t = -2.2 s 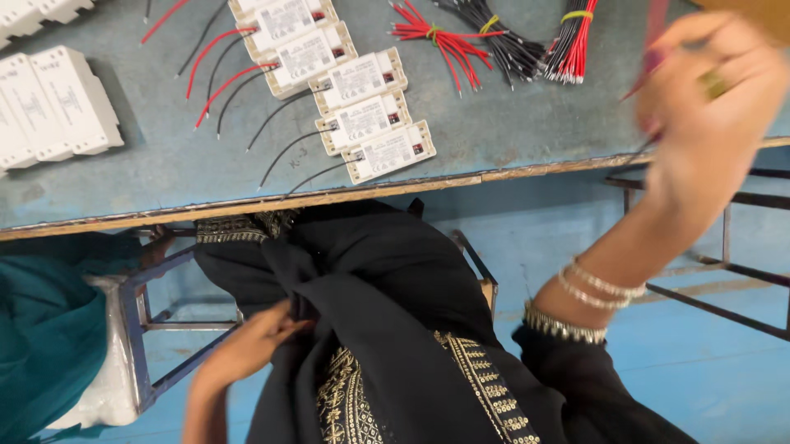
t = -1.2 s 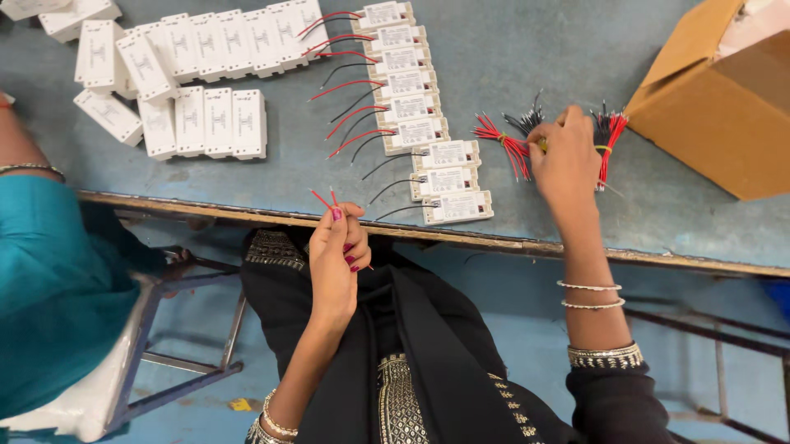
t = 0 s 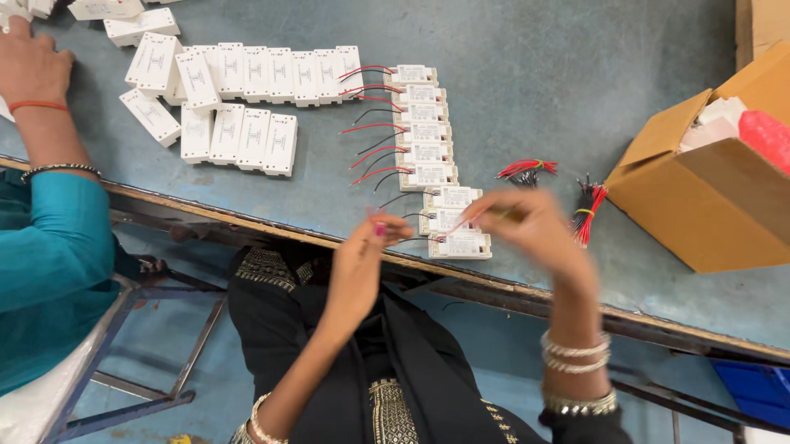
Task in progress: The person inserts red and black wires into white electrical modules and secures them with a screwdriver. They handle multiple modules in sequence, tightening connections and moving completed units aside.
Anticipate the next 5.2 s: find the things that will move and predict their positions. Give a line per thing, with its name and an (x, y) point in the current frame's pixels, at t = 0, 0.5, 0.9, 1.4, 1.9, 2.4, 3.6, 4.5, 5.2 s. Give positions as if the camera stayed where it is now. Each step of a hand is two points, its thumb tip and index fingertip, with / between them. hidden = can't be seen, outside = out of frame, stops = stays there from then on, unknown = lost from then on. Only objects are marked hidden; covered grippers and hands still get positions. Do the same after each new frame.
yellow-handled screwdriver: (509, 215) (519, 235) (476, 235) (469, 231) (464, 231) (468, 228) (452, 202) (467, 182) (459, 178)
short red wires: (380, 224) (414, 219) (419, 222) (422, 218) (429, 221) (431, 221) (419, 186) hidden hidden
left hand: (379, 225)/(402, 226) (415, 221)/(408, 217) (427, 238)/(419, 232) (429, 235)/(422, 231) (435, 241)/(425, 239) (428, 224)/(423, 230) (422, 214)/(414, 214) (424, 174)/(411, 181) (423, 188)/(421, 176)
right hand: (480, 224)/(470, 218) (586, 189)/(568, 226) (524, 194)/(518, 235) (506, 190)/(505, 230) (492, 192)/(496, 228) (506, 184)/(507, 222) (472, 155)/(483, 191) (500, 131)/(505, 169) (480, 130)/(491, 166)

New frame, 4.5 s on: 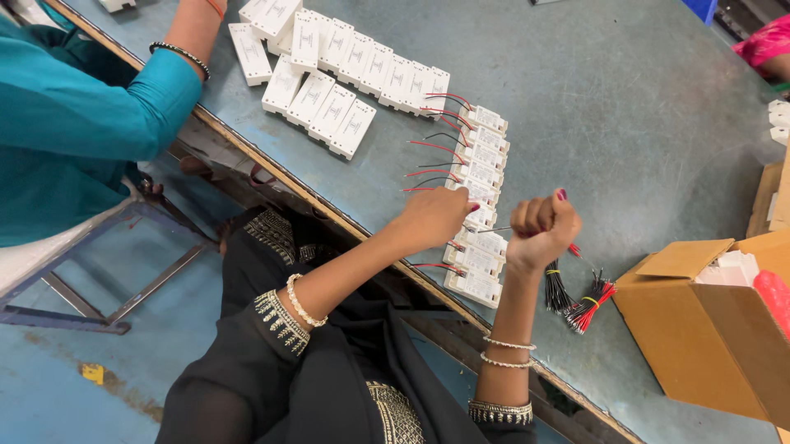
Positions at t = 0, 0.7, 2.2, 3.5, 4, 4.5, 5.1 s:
yellow-handled screwdriver: (513, 228) (506, 222) (503, 223) (507, 225) (504, 224) (512, 233) (540, 265)
white module with wire leads: (484, 243) (484, 243) (484, 243) (484, 238) (483, 237) (492, 243) (503, 246)
left hand: (471, 208)/(455, 209) (466, 219)/(467, 208) (467, 223)/(458, 221) (467, 225)/(459, 220) (472, 227)/(465, 222) (479, 237)/(475, 237) (494, 236)/(495, 231)
right hand: (562, 196)/(552, 230) (543, 188)/(538, 222) (539, 188)/(535, 221) (534, 195)/(528, 229) (532, 195)/(525, 228) (533, 192)/(526, 226) (512, 244)/(506, 240)

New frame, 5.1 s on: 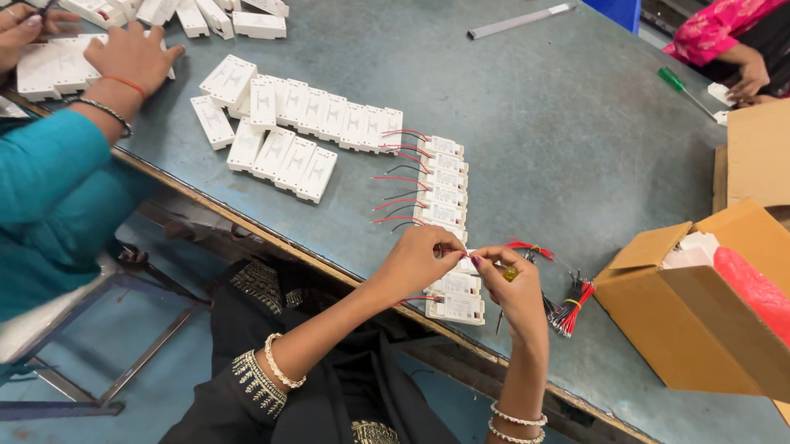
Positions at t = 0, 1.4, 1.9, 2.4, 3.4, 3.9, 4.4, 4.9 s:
yellow-handled screwdriver: (507, 276) (488, 248) (485, 249) (482, 247) (496, 250) (366, 176) (338, 172) (359, 171)
white module with wire leads: (454, 308) (454, 308) (454, 308) (454, 308) (454, 308) (454, 308) (453, 315) (424, 298)
white module with wire leads: (456, 286) (456, 286) (456, 286) (456, 286) (456, 286) (456, 286) (439, 290) (422, 277)
white module with wire leads: (467, 264) (470, 260) (470, 261) (468, 263) (472, 260) (473, 263) (450, 267) (437, 260)
short red wires: (464, 252) hidden hidden hidden hidden (428, 257) (428, 257) hidden
left hand: (458, 257)/(459, 251) (450, 254)/(447, 250) (448, 251)/(446, 248) (450, 256)/(444, 252) (454, 254)/(452, 243) (368, 197)/(379, 199) (341, 187)/(354, 192) (363, 186)/(373, 187)
right hand: (477, 261)/(472, 258) (526, 215)/(519, 249) (513, 217)/(513, 249) (506, 212)/(509, 243) (537, 219)/(526, 251) (470, 291)/(483, 237) (444, 345)/(453, 272) (404, 311)/(420, 251)

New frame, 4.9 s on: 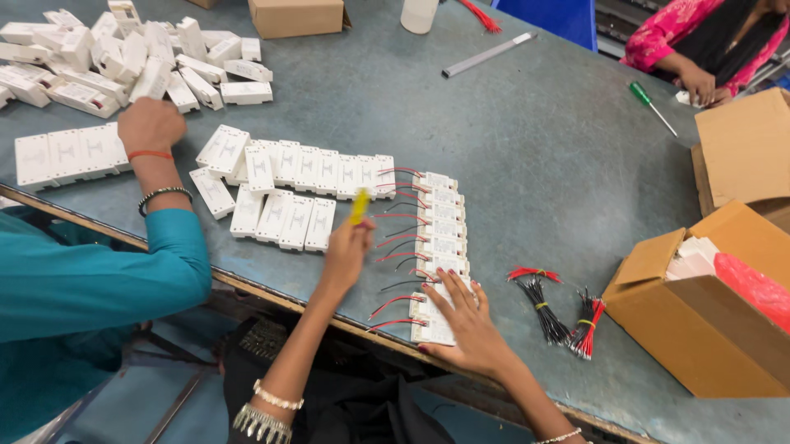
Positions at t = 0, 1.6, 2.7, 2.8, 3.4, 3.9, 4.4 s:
yellow-handled screwdriver: (358, 212) hidden (225, 201) (215, 201) (259, 190) (332, 232) (327, 247)
white module with wire leads: (437, 331) (586, 154) stops
white module with wire leads: (432, 310) (598, 148) stops
white module with wire leads: (444, 290) (603, 140) stops
set of four white modules: (283, 218) (283, 218) (283, 218) (283, 218) (307, 218) (404, 242) (395, 273)
right hand: (420, 348)/(428, 285) (497, 144)/(517, 119) (435, 206)/(429, 188) (468, 188)/(463, 175) (325, 231)/(335, 232) (431, 259)/(444, 245) (448, 279)/(438, 269)

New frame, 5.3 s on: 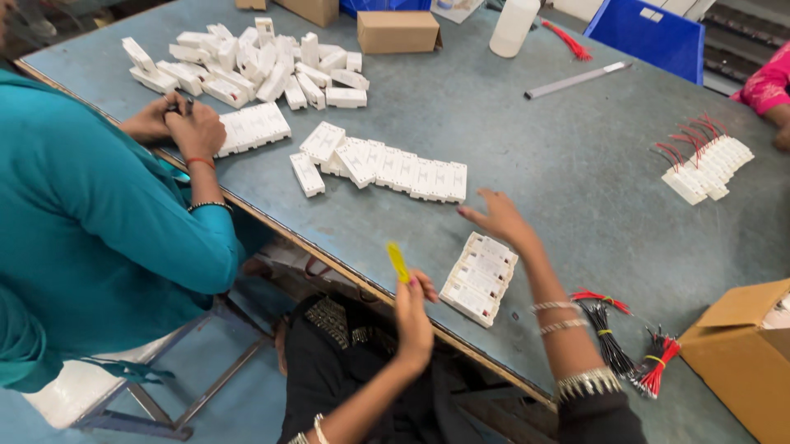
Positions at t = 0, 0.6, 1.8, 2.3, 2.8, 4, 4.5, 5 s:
yellow-handled screwdriver: (400, 268) (358, 215) (368, 211) stops
single white module: (457, 183) (466, 187) (480, 191) (471, 170) (482, 167) (486, 237) stops
single white module: (439, 180) (446, 185) (461, 195) (462, 177) (467, 186) (468, 179) (496, 199) (487, 215)
single white module: (422, 178) (424, 181) (445, 193) (452, 181) (443, 180) stops
left hand: (414, 280)/(427, 280) (374, 230)/(382, 226) (380, 225)/(389, 227) stops
right hand: (462, 216)/(476, 197) (408, 171)/(433, 161) (427, 189)/(471, 165) (461, 181)/(487, 159) (480, 176)/(496, 165) (463, 172)/(475, 173) (498, 207)/(497, 188) (485, 218)/(483, 203)

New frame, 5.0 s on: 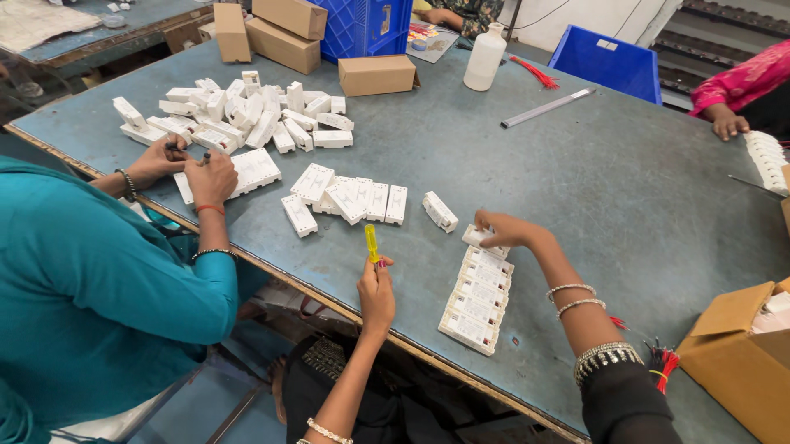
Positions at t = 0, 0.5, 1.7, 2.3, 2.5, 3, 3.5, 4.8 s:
yellow-handled screwdriver: (373, 248) (371, 250) (373, 247) (383, 252) (380, 253) (377, 249) (374, 252) (374, 336)
single white module: (439, 211) (439, 211) (490, 234) (497, 240) stops
single white module: (395, 205) (395, 205) (395, 205) (402, 206) (401, 208) (398, 219) (452, 271) (456, 341)
left hand: (382, 265)/(391, 266) (381, 265)/(390, 267) (375, 266)/(383, 263) (387, 269)/(395, 267) (385, 269)/(393, 266) (384, 266)/(392, 263) (384, 266)/(394, 267) (378, 351)/(391, 357)
right hand: (484, 243)/(480, 229) (506, 219)/(508, 239) (503, 222)/(502, 217) (400, 214)/(397, 185) (396, 209)/(395, 191) (413, 225)/(390, 208) (453, 287)/(451, 257) (450, 361)/(454, 335)

